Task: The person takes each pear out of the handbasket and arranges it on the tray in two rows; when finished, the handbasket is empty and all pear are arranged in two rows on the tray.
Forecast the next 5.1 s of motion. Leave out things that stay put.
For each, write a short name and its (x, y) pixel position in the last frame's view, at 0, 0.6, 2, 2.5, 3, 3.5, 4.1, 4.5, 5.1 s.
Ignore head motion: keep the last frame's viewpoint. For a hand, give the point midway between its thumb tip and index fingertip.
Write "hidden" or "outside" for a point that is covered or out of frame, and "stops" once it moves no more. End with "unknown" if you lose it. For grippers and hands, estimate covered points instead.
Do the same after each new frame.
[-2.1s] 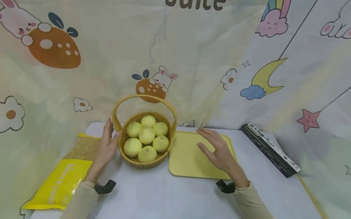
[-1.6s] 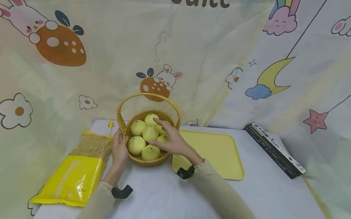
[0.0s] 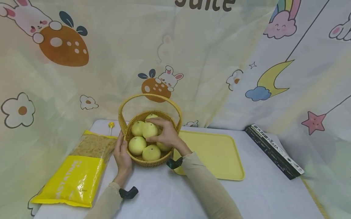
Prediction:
pale yellow-green pear: (150, 131) (165, 130) (192, 131) (187, 134) stops
right hand: (146, 131) (164, 129) (192, 130) (187, 132) (185, 131) (187, 129) (192, 119) (166, 132) (149, 142)

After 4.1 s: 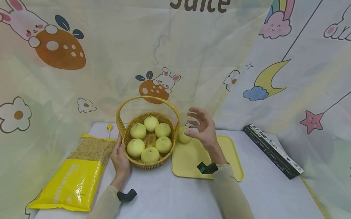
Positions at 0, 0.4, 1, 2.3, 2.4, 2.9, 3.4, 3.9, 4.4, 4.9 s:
pale yellow-green pear: (150, 155) (150, 155) (150, 155) (145, 153) (144, 153) (145, 152) (165, 143) (186, 133) (198, 129) (200, 131)
right hand: (189, 120) (164, 134) (147, 144) (142, 153) (140, 154) (141, 154) (163, 142) (185, 132) (196, 126) (198, 128)

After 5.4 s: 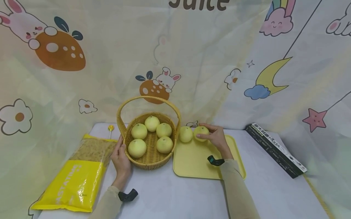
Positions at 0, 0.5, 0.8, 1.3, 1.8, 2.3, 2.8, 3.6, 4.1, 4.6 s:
right hand: (200, 130) (199, 131) (199, 131) (200, 131) (203, 128) (202, 120) (184, 127) (147, 140) (136, 144) (134, 147)

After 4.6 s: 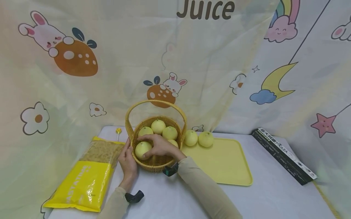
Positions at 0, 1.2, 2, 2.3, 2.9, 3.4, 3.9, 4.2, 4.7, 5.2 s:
pale yellow-green pear: (144, 150) (143, 150) (165, 144) (178, 143) (209, 132) (223, 131) (226, 135) (224, 139) (222, 141) (222, 140)
right hand: (141, 149) (139, 152) (164, 144) (176, 142) (209, 131) (224, 128) (227, 131) (226, 134) (223, 138) (222, 136)

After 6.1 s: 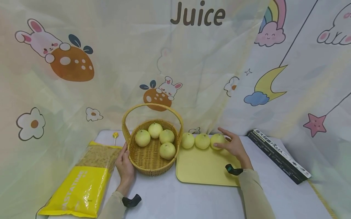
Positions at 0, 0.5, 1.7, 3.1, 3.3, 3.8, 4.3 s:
right hand: (218, 136) (207, 130) (165, 143) (162, 156) (161, 158) (158, 155) (163, 149)

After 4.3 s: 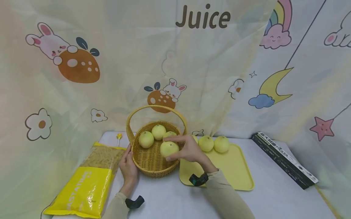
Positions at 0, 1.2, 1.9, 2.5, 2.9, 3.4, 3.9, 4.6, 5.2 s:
pale yellow-green pear: (169, 150) (219, 136) (237, 137) (239, 145) (238, 147) stops
right hand: (166, 151) (219, 135) (239, 134) (240, 142) (239, 143) (237, 140) (236, 141) stops

